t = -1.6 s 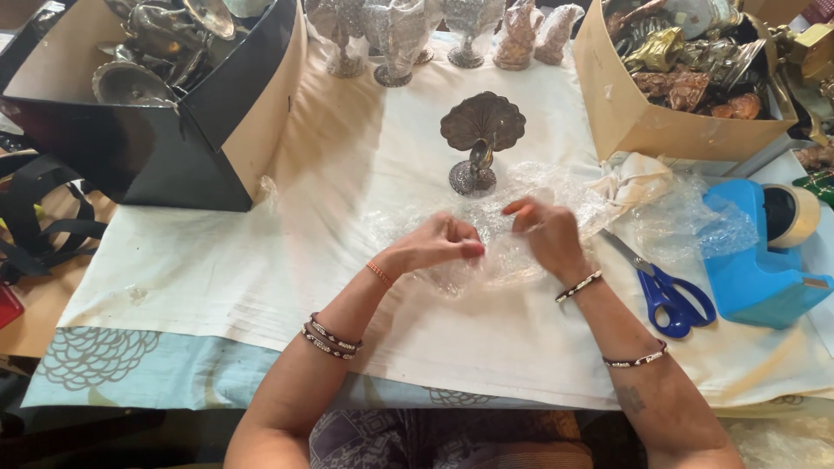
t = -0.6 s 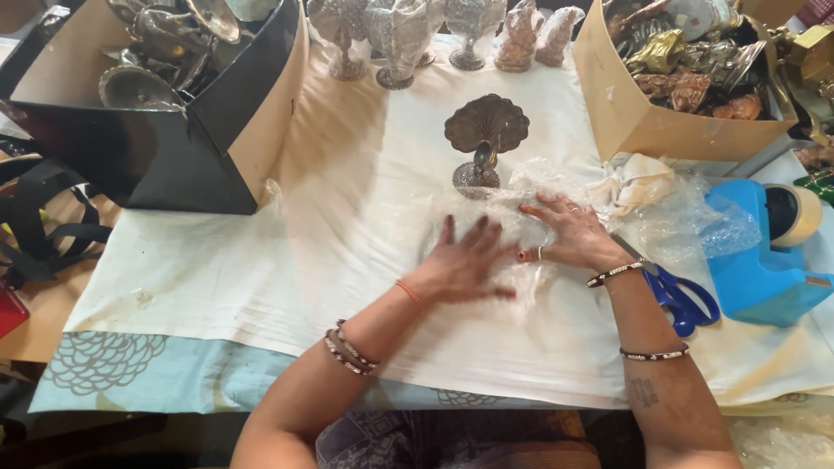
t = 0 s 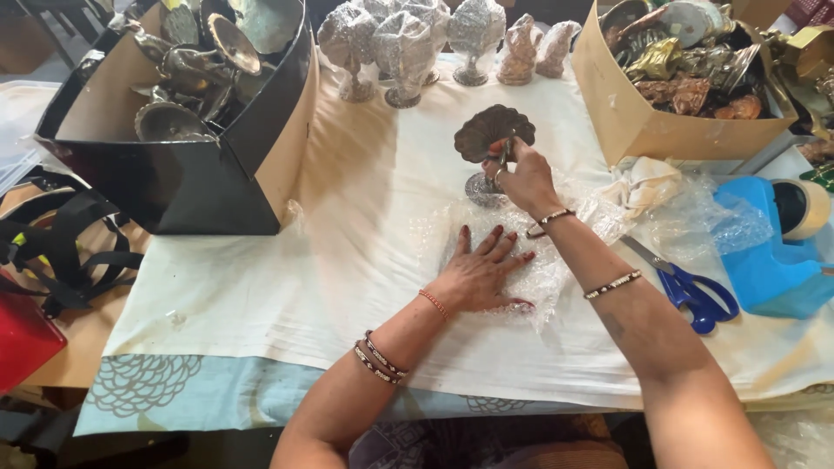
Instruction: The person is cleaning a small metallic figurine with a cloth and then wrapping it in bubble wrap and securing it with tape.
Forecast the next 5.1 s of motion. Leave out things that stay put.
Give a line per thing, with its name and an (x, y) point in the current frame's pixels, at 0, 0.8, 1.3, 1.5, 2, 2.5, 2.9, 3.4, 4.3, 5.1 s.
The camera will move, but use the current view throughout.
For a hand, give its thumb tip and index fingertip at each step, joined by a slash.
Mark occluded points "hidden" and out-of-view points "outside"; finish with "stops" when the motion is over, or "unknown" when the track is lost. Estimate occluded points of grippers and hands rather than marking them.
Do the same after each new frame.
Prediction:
dark metal peacock figurine: (493, 150) (589, 135) stops
clear bubble wrap sheet: (508, 254) (511, 249) (498, 241) (479, 233) (478, 223) (369, 137) (485, 191) (514, 207) (481, 235) (474, 232)
left hand: (529, 309)/(531, 251) (526, 310)/(532, 252) (484, 282)/(476, 219) (441, 241)/(412, 191) (437, 205)/(425, 201) (411, 178)/(413, 157) (502, 251)/(530, 216) (482, 216)/(479, 199) (389, 197)/(388, 171) (425, 210)/(403, 181)
right hand: (484, 165)/(496, 149) (593, 138)/(620, 121) (526, 233)/(530, 205) (527, 232)/(535, 204) (527, 219)/(533, 200) (533, 208)/(541, 187) (537, 217)/(526, 191) (554, 197)/(537, 190) (496, 258)/(494, 214) (489, 259)/(490, 213)

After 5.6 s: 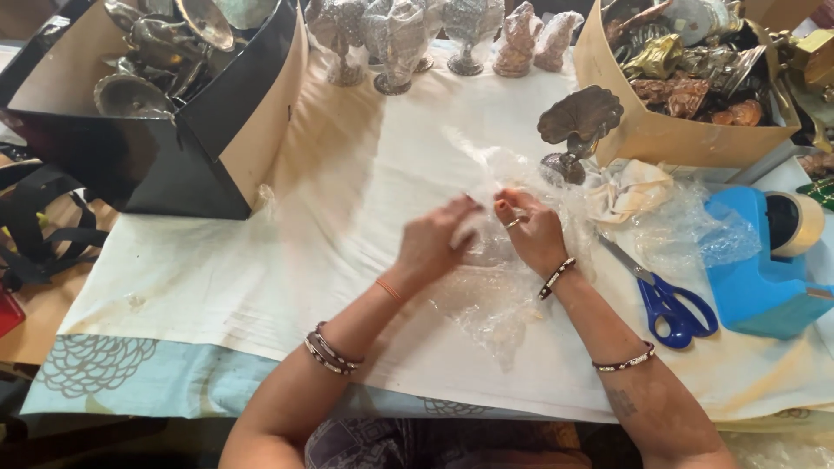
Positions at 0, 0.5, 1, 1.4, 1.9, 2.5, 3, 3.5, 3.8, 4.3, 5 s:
dark metal peacock figurine: (577, 133) (577, 133) (577, 133) (577, 133) (577, 133) (577, 133) (577, 133) (577, 133) (577, 133) (577, 133) (603, 147)
clear bubble wrap sheet: (502, 248) (506, 241) (503, 239) (497, 239) (492, 233) (490, 238) (458, 230) (469, 234) (461, 229) (469, 230) (472, 235)
left hand: (473, 231)/(476, 208) (484, 217)/(468, 219) (475, 208)/(467, 222) (460, 193)/(460, 215) (435, 178)/(444, 203) (462, 209)/(444, 170) (367, 155)/(360, 135) (452, 223)/(438, 183) (419, 206)/(400, 174) (478, 250)/(475, 209) (478, 250)/(475, 210)
right hand: (492, 208)/(499, 190) (484, 225)/(491, 198) (485, 230)/(485, 209) (485, 217)/(480, 213) (472, 228)/(471, 220) (486, 224)/(473, 209) (483, 231)/(486, 202) (475, 240)/(478, 201) (496, 224)/(502, 193) (538, 182)/(562, 149) (568, 174)/(588, 152)

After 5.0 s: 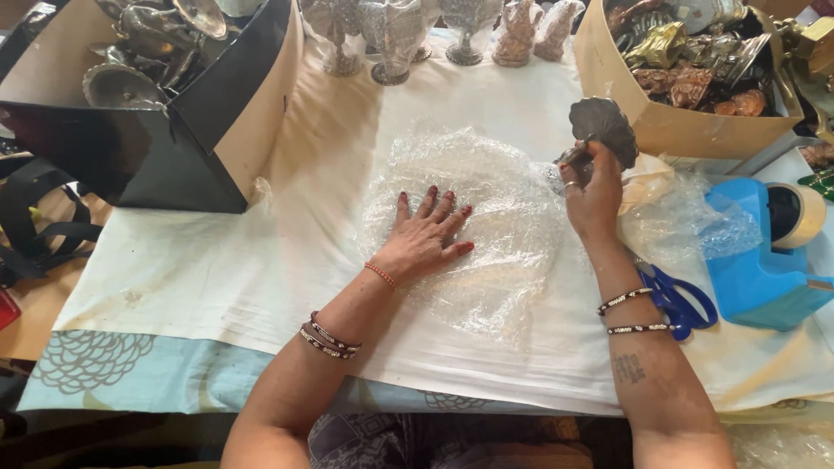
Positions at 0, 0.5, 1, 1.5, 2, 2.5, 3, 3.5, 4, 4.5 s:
dark metal peacock figurine: (597, 141) (562, 154) (478, 191) (468, 191) (468, 194) (468, 194) (469, 197) (470, 196) (470, 192) (480, 197)
clear bubble wrap sheet: (467, 231) (460, 230) (465, 232) (465, 232) (465, 232) (465, 232) (465, 232) (464, 237) (462, 234) (469, 190)
left hand: (473, 246)/(469, 206) (464, 209)/(465, 185) (456, 195)/(468, 196) (439, 198)/(441, 197) (440, 200)/(441, 197) (448, 188)/(436, 156) (422, 203)/(431, 176) (450, 312)/(452, 294) (464, 319)/(473, 296) (472, 189)/(470, 183)
right hand: (562, 168)/(582, 145) (531, 177)/(529, 159) (481, 229)/(459, 207) (464, 230)/(485, 182) (503, 213)/(471, 177) (493, 219)/(481, 179) (494, 219)/(485, 181) (493, 217)/(487, 178) (489, 221)/(486, 175) (514, 204)/(487, 180)

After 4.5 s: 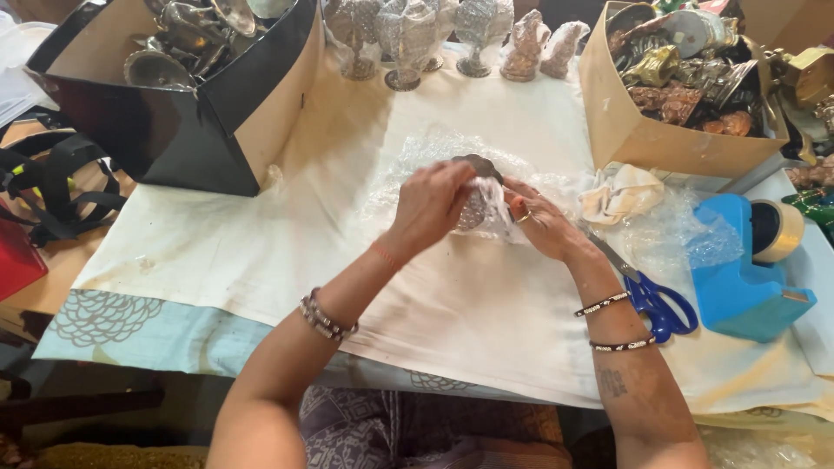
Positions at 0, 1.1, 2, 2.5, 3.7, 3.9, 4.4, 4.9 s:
dark metal peacock figurine: (478, 193) (469, 197) (467, 193) (472, 197) (470, 199) (472, 196) (480, 210) (482, 213)
clear bubble wrap sheet: (472, 191) (470, 192) (466, 181) (480, 177) (476, 186) (484, 180) (495, 201) (493, 200)
left hand: (471, 186)/(470, 180) (444, 161)/(438, 133) (426, 151)/(436, 142) (485, 179)/(483, 172) (440, 127)/(438, 138) (451, 110)/(458, 114) (487, 221)/(498, 207) (499, 242)/(497, 231)
right hand: (511, 203)/(489, 182) (475, 219)/(474, 182) (475, 214)/(479, 180) (479, 220)/(491, 194) (491, 210)/(488, 203) (495, 209)/(492, 199) (504, 204)/(497, 187) (515, 202)/(512, 183)

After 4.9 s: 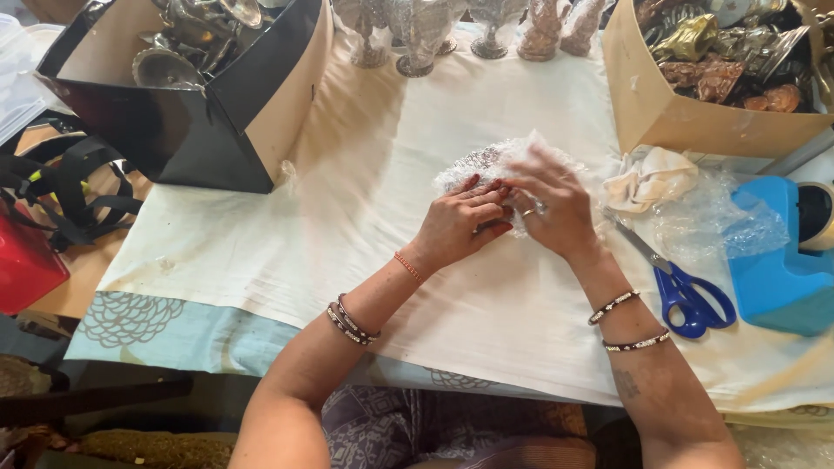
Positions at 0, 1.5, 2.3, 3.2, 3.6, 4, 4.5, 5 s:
dark metal peacock figurine: (490, 197) (503, 199) (503, 196) (498, 191) (498, 186) (504, 183) (498, 181) (499, 186)
left hand: (508, 225)/(505, 214) (515, 208)/(481, 155) (514, 198)/(507, 157) (501, 188)/(512, 156) (497, 163)/(501, 146) (508, 167)/(506, 150) (488, 168)/(482, 140) (502, 186)/(506, 175)
right hand: (523, 184)/(520, 164) (550, 159)/(551, 162) (522, 179)/(553, 137) (514, 188)/(506, 172) (516, 193)/(501, 176) (543, 179)/(529, 164) (521, 181)/(513, 154) (519, 184)/(508, 158)

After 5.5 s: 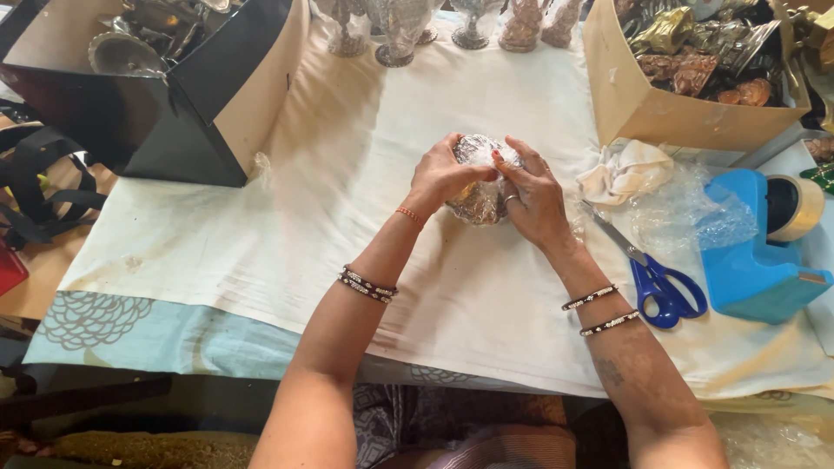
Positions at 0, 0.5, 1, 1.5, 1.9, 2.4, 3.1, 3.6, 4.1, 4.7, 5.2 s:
dark metal peacock figurine: (483, 181) (488, 180) (492, 185) (491, 185) (490, 185) (492, 179) (499, 180) (501, 180) (504, 179) stops
clear bubble wrap sheet: (485, 177) (494, 177) (496, 182) (495, 182) (494, 182) (494, 176) (503, 175) (505, 177) (508, 175) stops
strip of clear tape: hidden hidden hidden hidden hidden hidden hidden hidden (823, 230) (831, 275) (816, 329)
left hand: (494, 177)/(466, 143) (488, 174)/(466, 144) (497, 185)/(474, 149) (495, 183)/(471, 149) (496, 184)/(472, 149) (497, 174)/(493, 142) (508, 182)/(504, 155) (506, 175)/(501, 156) (508, 176)/(506, 156) stops
right hand: (511, 183)/(494, 157) (618, 162)/(606, 135) (563, 147)/(554, 140) (548, 154)/(532, 176) (523, 164)/(532, 141) (511, 184)/(496, 160) (533, 171)/(530, 158) (825, 245)/outside outside outside outside

